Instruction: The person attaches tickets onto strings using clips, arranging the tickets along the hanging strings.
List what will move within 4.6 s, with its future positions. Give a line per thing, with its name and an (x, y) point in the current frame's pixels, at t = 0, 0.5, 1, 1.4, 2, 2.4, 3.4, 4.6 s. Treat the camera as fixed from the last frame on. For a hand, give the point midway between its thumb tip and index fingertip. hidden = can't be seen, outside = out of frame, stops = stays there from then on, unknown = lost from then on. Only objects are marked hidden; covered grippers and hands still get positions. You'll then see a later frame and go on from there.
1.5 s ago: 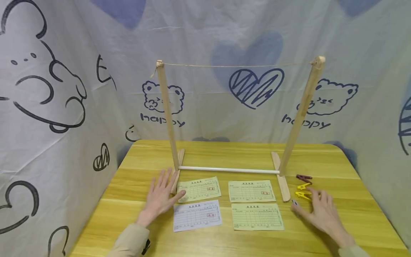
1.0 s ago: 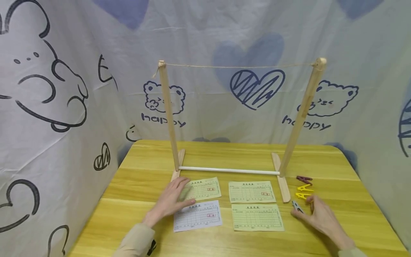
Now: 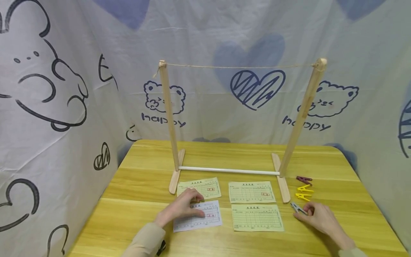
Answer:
gray clothespin: (298, 208) (297, 207) (298, 205) (298, 205) (299, 205) (298, 204) (299, 203) (301, 191)
left hand: (203, 203) (204, 204) (204, 204) (204, 205) (204, 205) (204, 205) (205, 204) (203, 194)
right hand: (292, 209) (293, 206) (294, 204) (294, 204) (294, 204) (294, 204) (294, 203) (297, 178)

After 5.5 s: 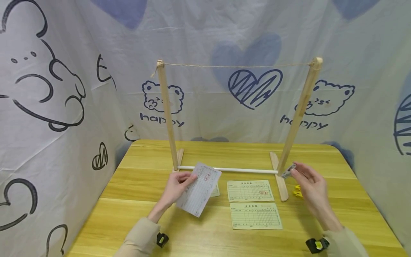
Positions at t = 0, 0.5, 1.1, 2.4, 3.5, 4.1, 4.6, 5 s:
white paper ticket: (198, 190) (196, 178) (193, 163) (188, 139) (187, 118) (187, 113) (186, 107) (186, 104)
gray clothespin: (289, 171) (277, 161) (268, 151) (246, 118) (228, 85) (211, 71) (196, 58) (189, 54)
left hand: (196, 175) (191, 164) (185, 153) (179, 129) (177, 111) (177, 104) (176, 98) (176, 96)
right hand: (286, 165) (276, 156) (266, 146) (244, 115) (224, 83) (209, 68) (194, 55) (187, 50)

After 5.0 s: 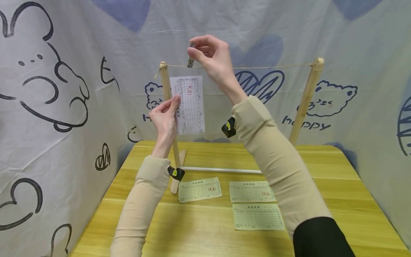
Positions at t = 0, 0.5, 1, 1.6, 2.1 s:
gray clothespin: (191, 56) (186, 56) (184, 57) (183, 61) (183, 63)
right hand: (189, 51) (183, 50) (181, 50) (179, 54) (179, 57)

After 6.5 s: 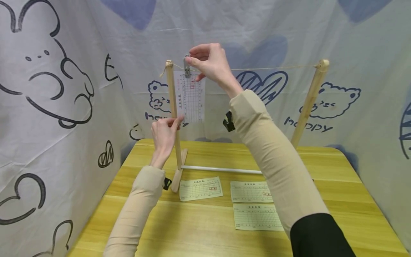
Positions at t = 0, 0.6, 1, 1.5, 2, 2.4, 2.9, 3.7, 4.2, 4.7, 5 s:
left hand: (182, 120) (182, 122) (183, 126) (184, 131) (188, 135) (191, 140) (194, 149) (198, 161) (203, 170) (206, 175) (207, 177)
right hand: (187, 61) (191, 61) (193, 61) (197, 62) (203, 73) (209, 86) (221, 104) (233, 136) (242, 152) (253, 166) (264, 173)

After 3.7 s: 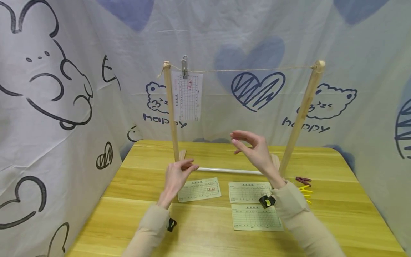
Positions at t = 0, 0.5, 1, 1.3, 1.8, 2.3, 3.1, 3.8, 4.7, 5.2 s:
left hand: (196, 162) (201, 171) (204, 176) stops
right hand: (230, 137) (239, 153) (250, 167) (262, 174) (282, 180) (302, 182) (299, 191) stops

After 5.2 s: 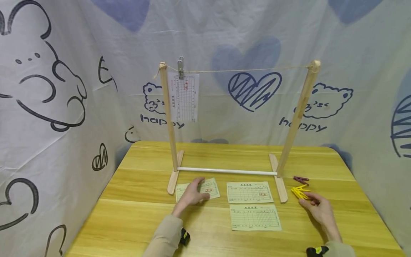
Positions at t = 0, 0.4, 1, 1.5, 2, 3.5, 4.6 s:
pale green paper ticket: (199, 190) (199, 190) (199, 190) (199, 190) (199, 190) (200, 195) (207, 192)
left hand: (205, 183) (206, 181) (207, 179) (207, 181) (208, 182) (203, 176) (205, 172)

